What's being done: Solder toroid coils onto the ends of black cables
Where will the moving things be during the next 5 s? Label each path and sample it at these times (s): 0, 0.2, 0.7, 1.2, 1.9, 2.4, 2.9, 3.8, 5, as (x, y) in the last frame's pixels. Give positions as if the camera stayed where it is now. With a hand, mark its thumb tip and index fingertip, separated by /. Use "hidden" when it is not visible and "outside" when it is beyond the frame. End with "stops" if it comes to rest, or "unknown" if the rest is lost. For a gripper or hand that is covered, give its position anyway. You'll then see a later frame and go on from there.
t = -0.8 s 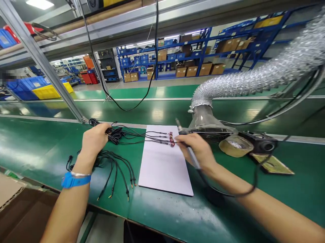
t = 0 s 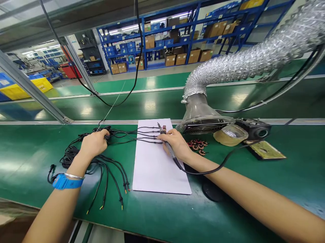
soldering iron: (168, 146) (174, 145) (232, 165) (237, 190) (243, 189) (255, 193) (248, 198) (247, 195) (244, 194)
copper-wound toroid coil: hidden hidden hidden (218, 181) (219, 186) (222, 185) (223, 183) (221, 187) (221, 185)
thin silver solder wire: (112, 108) (120, 110) (164, 138) (180, 149) (182, 152) (181, 148) (182, 150) (181, 153) (188, 155)
left hand: (102, 140)/(107, 134) (107, 143)/(112, 140) (175, 170)/(175, 171) (203, 186)/(203, 185) (208, 186)/(208, 184) (209, 178)/(207, 185) (219, 180)/(207, 188) (210, 187)/(209, 194) (216, 188)/(214, 189)
right hand: (166, 143)/(158, 139) (170, 146)/(163, 143) (218, 158)/(223, 155) (219, 182)/(219, 176) (227, 191)/(227, 179) (239, 191)/(241, 185) (238, 195)/(233, 193) (236, 187)/(226, 182) (231, 187)/(228, 180)

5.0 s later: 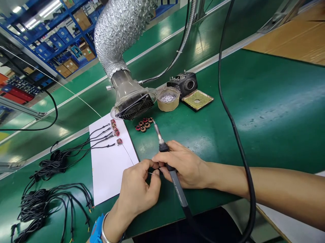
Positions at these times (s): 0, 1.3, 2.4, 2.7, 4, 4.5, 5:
soldering iron: (170, 169) (177, 165) (173, 159) (171, 164) hidden hidden (177, 168)
black bundled cable: hidden hidden hidden hidden (22, 227) (39, 220) (47, 221)
thin silver solder wire: (126, 152) (126, 153) (120, 151) (119, 153) (42, 173) (55, 175) (72, 176)
left hand: (155, 171)/(157, 171) (156, 173)/(157, 171) (152, 167)/(153, 170) (146, 171)/(149, 173) (65, 202)/(74, 191) (29, 207)/(33, 202) (89, 214)/(92, 201)
right hand: (163, 166)/(155, 163) (171, 167)/(160, 160) (168, 165)/(157, 151) (165, 166)/(155, 159) unknown

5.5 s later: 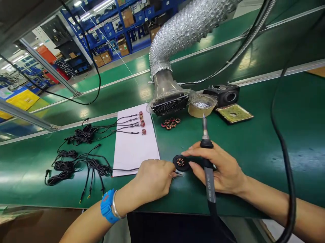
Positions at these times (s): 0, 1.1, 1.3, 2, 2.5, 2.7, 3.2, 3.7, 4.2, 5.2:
soldering iron: (208, 165) (197, 157) (197, 158) (189, 158) (189, 162) (189, 165) (195, 167) (191, 165) (193, 168) (247, 168)
black bundled cable: (99, 167) (101, 162) (101, 162) (101, 162) (103, 163) stops
copper-wound toroid coil: (180, 162) (178, 161) (173, 160) (170, 158) hidden hidden hidden hidden hidden (181, 161)
thin silver solder wire: (152, 138) (146, 140) (146, 131) (143, 135) (148, 142) (148, 144) (149, 142) (143, 144) (143, 144) (143, 138)
left hand: (172, 171)/(172, 172) (169, 161)/(168, 162) (168, 158)/(173, 161) (170, 151)/(169, 156) (175, 167)/(169, 172) (177, 176)/(169, 178) (174, 165)/(167, 171) (175, 170)/(177, 172) (171, 164)/(169, 171) (172, 157)/(171, 162)
right hand: (192, 163)/(187, 154) (183, 159)/(180, 147) (180, 158)/(179, 150) (175, 159)/(175, 152) (175, 163)/(171, 155) (175, 168)/(170, 162) (177, 166)/(174, 161) (177, 162)/(170, 159) (182, 169)/(175, 166) (216, 160)/(209, 141)

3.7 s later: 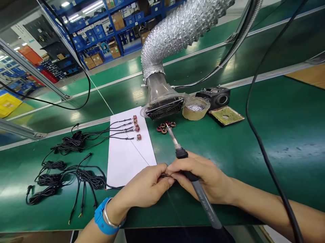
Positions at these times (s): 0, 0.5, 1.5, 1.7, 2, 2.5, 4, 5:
soldering iron: (192, 177) (194, 180) (254, 182) (246, 176) (245, 176) (241, 178) (247, 197) (247, 196)
black bundled cable: (93, 179) (93, 178) (95, 178) (97, 177) (100, 176) (102, 175) stops
thin silver solder wire: (139, 153) (138, 152) (138, 145) stops
left hand: (174, 180)/(176, 182) (170, 174)/(168, 182) (170, 165)/(168, 170) stops
right hand: (176, 172)/(169, 171) (182, 180)/(175, 179) (218, 171)/(211, 151) (219, 169)/(208, 161) (213, 167)/(206, 164) (210, 171)/(204, 166) (215, 186)/(205, 176) (214, 187)/(205, 176)

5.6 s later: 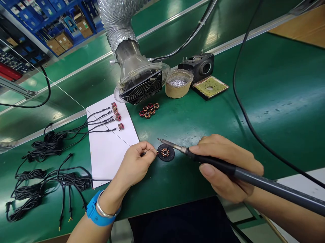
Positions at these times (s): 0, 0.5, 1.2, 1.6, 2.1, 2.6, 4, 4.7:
soldering iron: (234, 171) (182, 159) (177, 159) (177, 165) (244, 181) (245, 181) (250, 181) (183, 162)
thin silver solder wire: (120, 138) (121, 139) (122, 141) (123, 141) (122, 144) (123, 145) (124, 145) (123, 142)
left hand: (154, 151)/(154, 157) (157, 151)/(155, 160) (159, 152)/(157, 160) (160, 155)/(158, 167) (157, 157)/(158, 165) (156, 159)/(159, 165) (158, 158)/(161, 167) (158, 154)/(158, 166)
right hand: (202, 164)/(190, 152) (168, 152)/(157, 153) (167, 154)/(156, 153) (169, 157)/(157, 155) (206, 169)/(200, 149) (210, 175)/(196, 167) (213, 172)/(206, 159) (171, 156)/(159, 160)

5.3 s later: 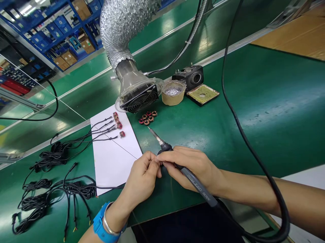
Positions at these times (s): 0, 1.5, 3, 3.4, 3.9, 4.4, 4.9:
soldering iron: (183, 169) (233, 158) (242, 159) (208, 104) (179, 158) (185, 157) (175, 149)
black bundled cable: (82, 189) (88, 185) (86, 187) (81, 189) (81, 188) (83, 184) (71, 195)
copper-wound toroid coil: (165, 157) (165, 157) (165, 157) (165, 157) (164, 159) (170, 157) (158, 159)
thin silver solder wire: (125, 150) (129, 147) (130, 148) (127, 149) (129, 155) (129, 155) (119, 150)
left hand: (159, 157)/(159, 171) (160, 152)/(161, 161) (160, 153)/(160, 163) (162, 159)/(160, 166) (163, 167)/(161, 159) (164, 168)/(163, 160) (150, 165)/(153, 163)
right hand: (171, 162)/(157, 160) (201, 157)/(193, 151) (207, 154)/(197, 147) (195, 101)/(187, 93) (172, 160)/(163, 158) (174, 159)/(168, 154) (159, 156)/(154, 149)

